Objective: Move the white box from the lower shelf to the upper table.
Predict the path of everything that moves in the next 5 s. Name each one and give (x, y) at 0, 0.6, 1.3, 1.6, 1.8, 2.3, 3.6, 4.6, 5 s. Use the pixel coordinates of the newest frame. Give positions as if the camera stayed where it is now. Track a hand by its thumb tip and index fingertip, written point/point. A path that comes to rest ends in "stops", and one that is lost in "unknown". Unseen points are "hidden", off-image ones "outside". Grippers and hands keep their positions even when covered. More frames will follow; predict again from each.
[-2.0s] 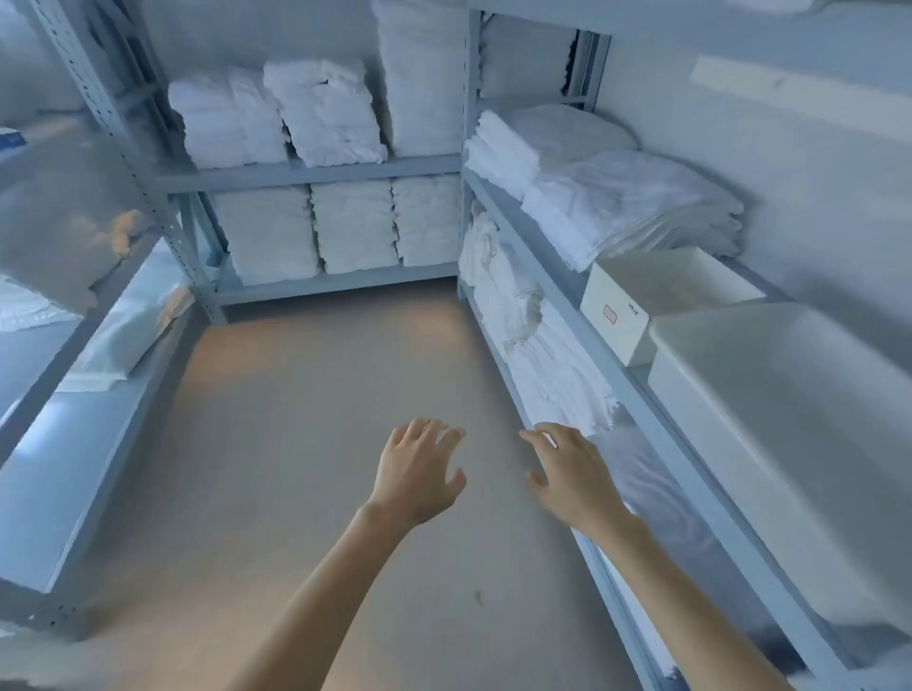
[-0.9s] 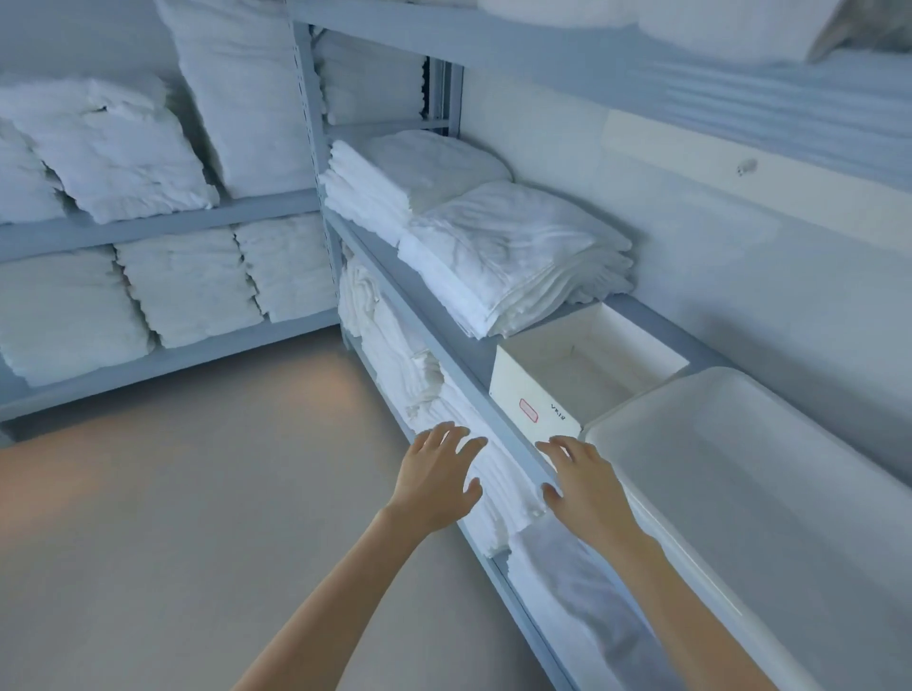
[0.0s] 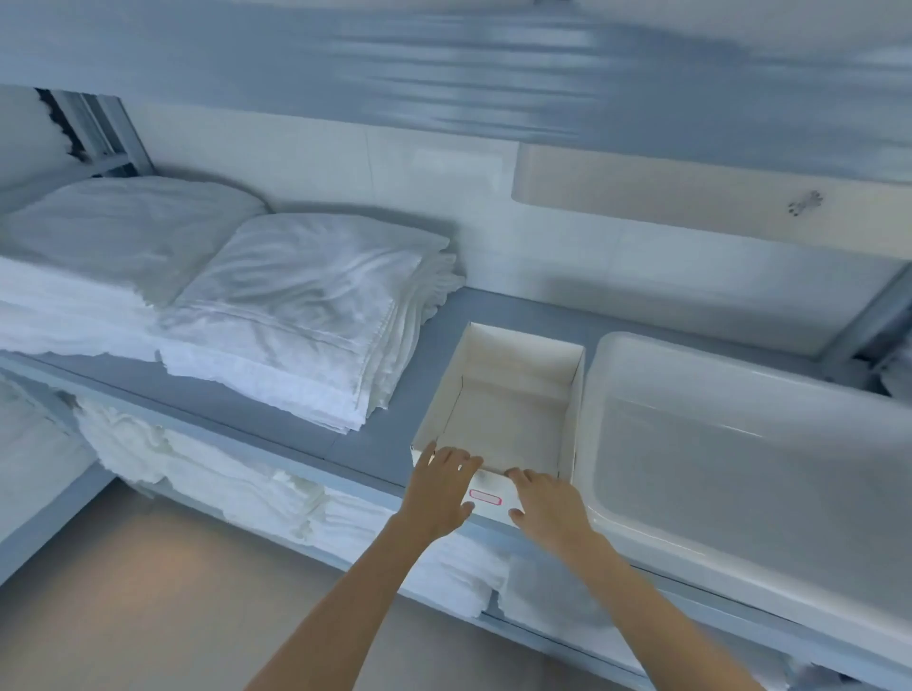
white cardboard box: (502, 410) (497, 415) (424, 482) (378, 608) outside outside hidden hidden hidden
left hand: (467, 527)/(469, 477) (456, 499)/(461, 488) (435, 570)/(428, 550) outside outside outside unknown
right hand: (513, 500)/(510, 469) (521, 523)/(515, 500) (488, 559)/(478, 531) (471, 639)/(447, 632) outside outside unknown

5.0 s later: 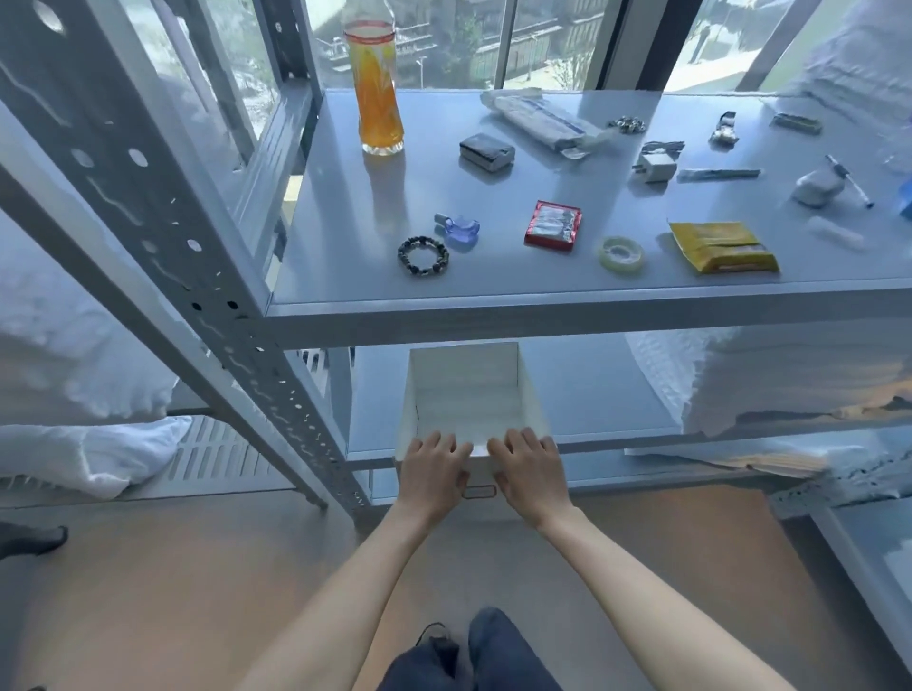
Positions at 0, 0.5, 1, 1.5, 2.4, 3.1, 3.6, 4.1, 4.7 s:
white cardboard box: (466, 413) (471, 406) (463, 396) (478, 399) stops
small blue perfume bottle: (459, 228) (459, 228) (459, 228) (459, 228) (459, 228) (474, 225) (599, 221) (660, 201) (739, 182)
red and silver packet: (553, 225) (553, 225) (553, 225) (553, 225) (553, 225) (553, 225) (668, 197) (741, 151) (867, 72)
clear tape roll: (621, 254) (621, 254) (621, 254) (621, 254) (621, 254) (621, 254) (690, 239) (709, 234) (732, 228)
yellow packet: (722, 246) (722, 246) (722, 246) (722, 246) (722, 246) (746, 223) (813, 186) (878, 142) outside
small dark gray pack: (487, 152) (487, 152) (487, 152) (487, 152) (487, 152) (487, 152) (487, 152) (487, 152) (527, 138)
left hand: (450, 504)/(456, 475) (436, 500)/(460, 475) (434, 475)/(448, 450) (470, 400)/(466, 377) (467, 374)/(469, 301) (541, 234)/(508, 197) (668, 228)/(649, 200) (680, 193)/(663, 165) (580, 159)/(561, 135)
right hand: (511, 498)/(500, 460) (532, 495)/(513, 468) (520, 474)/(500, 449) (502, 408)/(503, 373) (534, 357)/(528, 291) (643, 242)/(645, 222) (717, 232)/(706, 206) (722, 193)/(707, 167) (634, 164)/(633, 138)

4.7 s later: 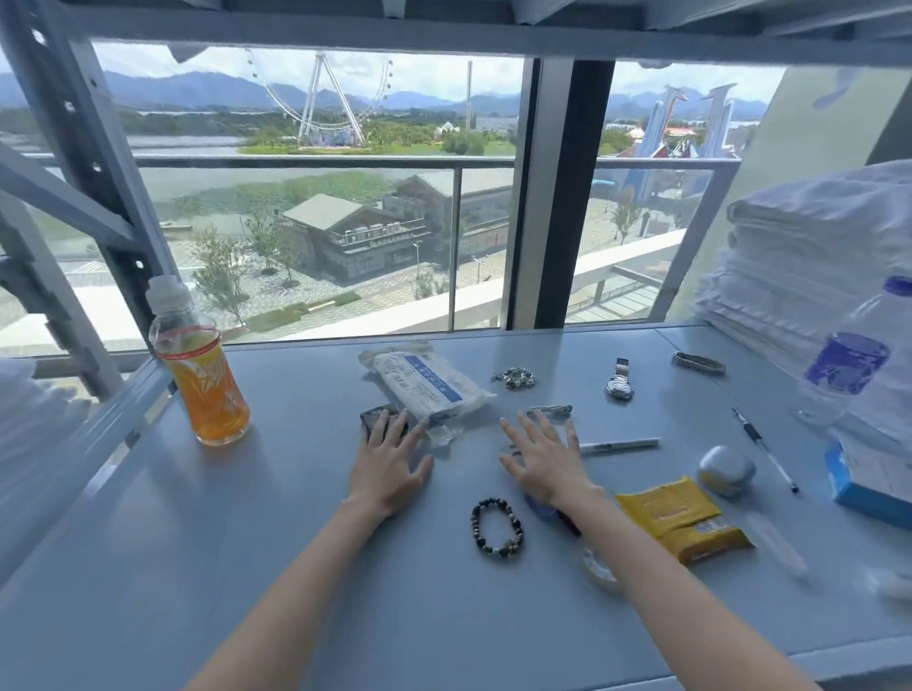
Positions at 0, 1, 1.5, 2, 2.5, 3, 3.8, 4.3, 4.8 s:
orange drink bottle: (200, 370) (200, 370) (200, 370) (200, 370) (200, 370) (200, 370) (200, 370) (203, 368) (336, 358)
red and silver packet: (567, 521) (567, 521) (567, 521) (567, 521) (662, 502) (668, 492) (676, 475) stops
yellow packet: (684, 520) (684, 520) (684, 520) (684, 520) (764, 460) (799, 455) hidden hidden (700, 456)
small dark gray pack: (382, 423) (519, 443) (552, 436) stops
white and blue plastic pouch: (425, 385) (514, 385) stops
slim gray stick: (620, 446) (676, 441) (650, 438) stops
blue and white flat carton: (872, 482) (872, 482) (872, 482) (872, 482) outside (855, 465) hidden hidden (845, 462)
small white wrapped roll: (892, 584) (892, 584) (892, 584) (892, 584) (818, 527) (792, 522) hidden hidden hidden
left hand: (433, 454)/(425, 413) (539, 426)/(541, 403) (575, 492)/(553, 434) (649, 520)/(644, 463) (682, 506)/(666, 451) (751, 498)/(726, 449) (275, 532)/(266, 491) (221, 358)/(148, 304) (356, 353)/(311, 303)
right hand: (503, 449)/(504, 414) (589, 435)/(595, 410) (623, 525)/(633, 475) (770, 526)/(790, 499) (813, 503)/(822, 467) (802, 473)/(806, 439) (365, 520)/(361, 480) (352, 506)/(346, 468) (394, 478)/(414, 412)

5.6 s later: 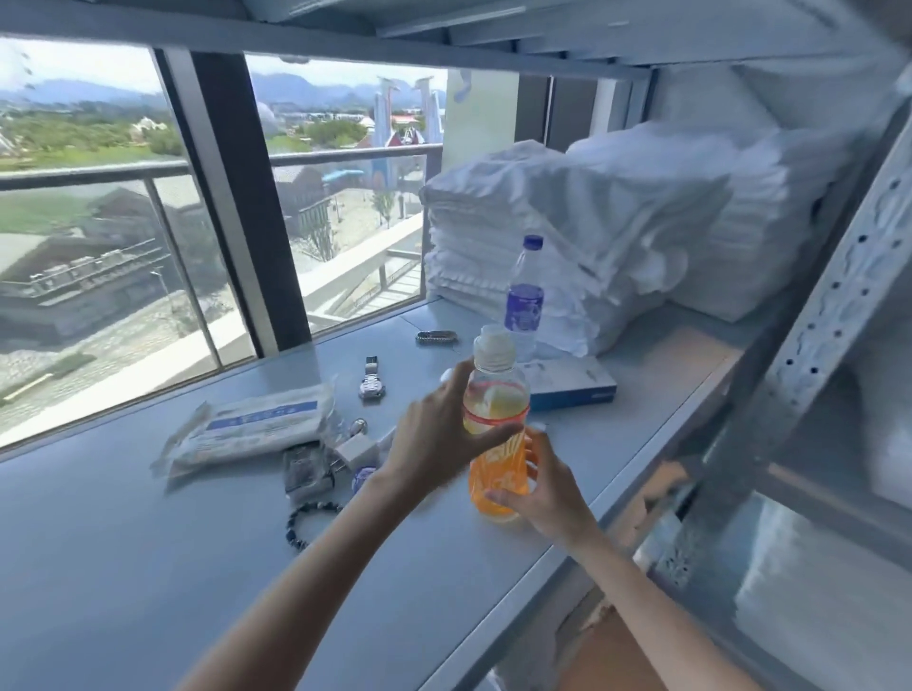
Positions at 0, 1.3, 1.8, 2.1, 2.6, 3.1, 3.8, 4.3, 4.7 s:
orange drink bottle: (496, 430) (504, 386) stops
left hand: (525, 427)/(479, 360) outside outside outside outside unknown
right hand: (479, 492)/(508, 431) outside outside outside outside outside unknown

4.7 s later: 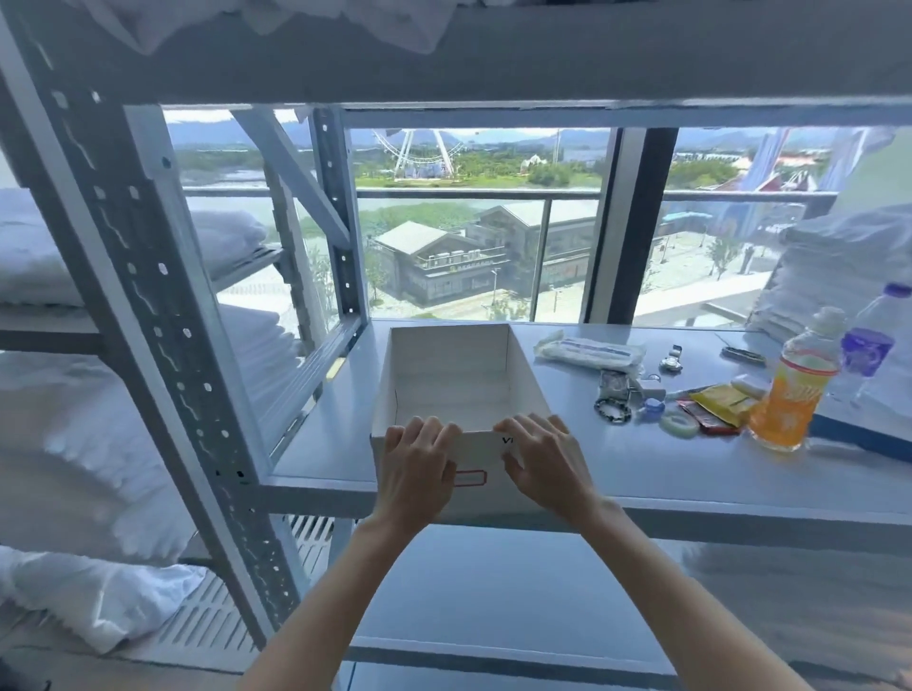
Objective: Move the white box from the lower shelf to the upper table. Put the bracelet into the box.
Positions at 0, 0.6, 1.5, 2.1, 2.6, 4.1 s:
white cardboard box: (459, 413) (465, 370) (454, 376) (454, 376) (454, 376) (438, 393)
dark beaded bracelet: (613, 410) (613, 410) (613, 410) (610, 412) (613, 439) (537, 334)
left hand: (448, 472)/(451, 446) (460, 421)/(455, 391) (568, 404)/(585, 376) (599, 440)/(607, 424) (622, 450)/(615, 446) (501, 399)/(492, 404)
right hand: (506, 463)/(501, 436) (492, 413)/(497, 386) (644, 444)/(639, 413) (666, 446)/(660, 432) (670, 439)/(662, 438) (546, 313)/(547, 305)

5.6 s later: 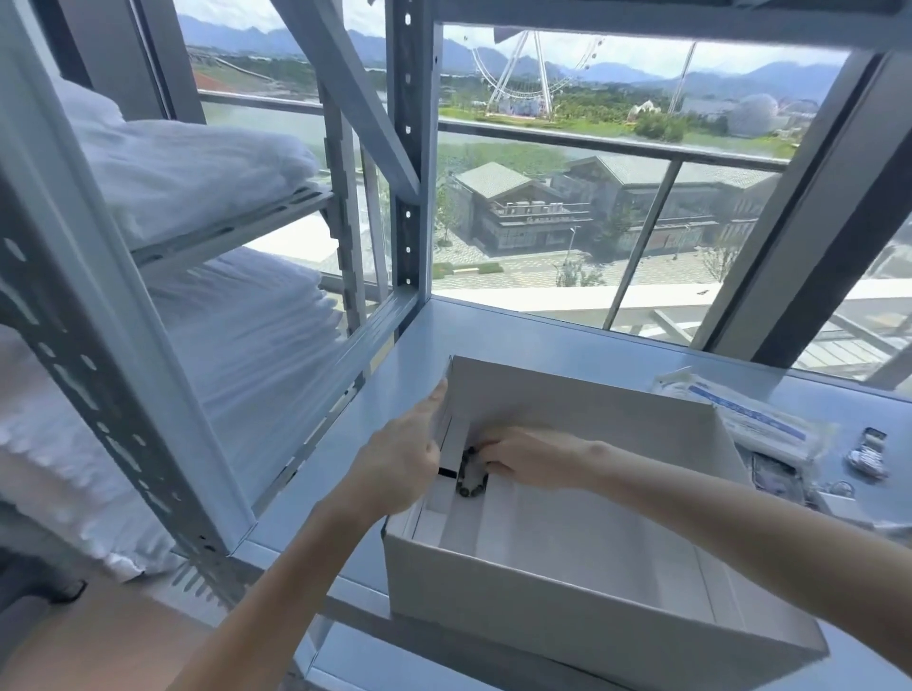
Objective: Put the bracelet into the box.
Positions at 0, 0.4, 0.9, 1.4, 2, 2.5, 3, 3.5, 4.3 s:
white cardboard box: (577, 527) (571, 526) (507, 492) (519, 477) stops
orange drink bottle: outside outside outside outside outside outside outside (911, 404) (901, 401)
left hand: (427, 435)/(448, 367) (433, 431)/(448, 375) (726, 668)/(667, 627) outside outside outside outside outside outside/(909, 357)
right hand: (489, 457)/(478, 463) (494, 456)/(479, 444) (789, 677)/(768, 637) outside outside outside outside outside outside

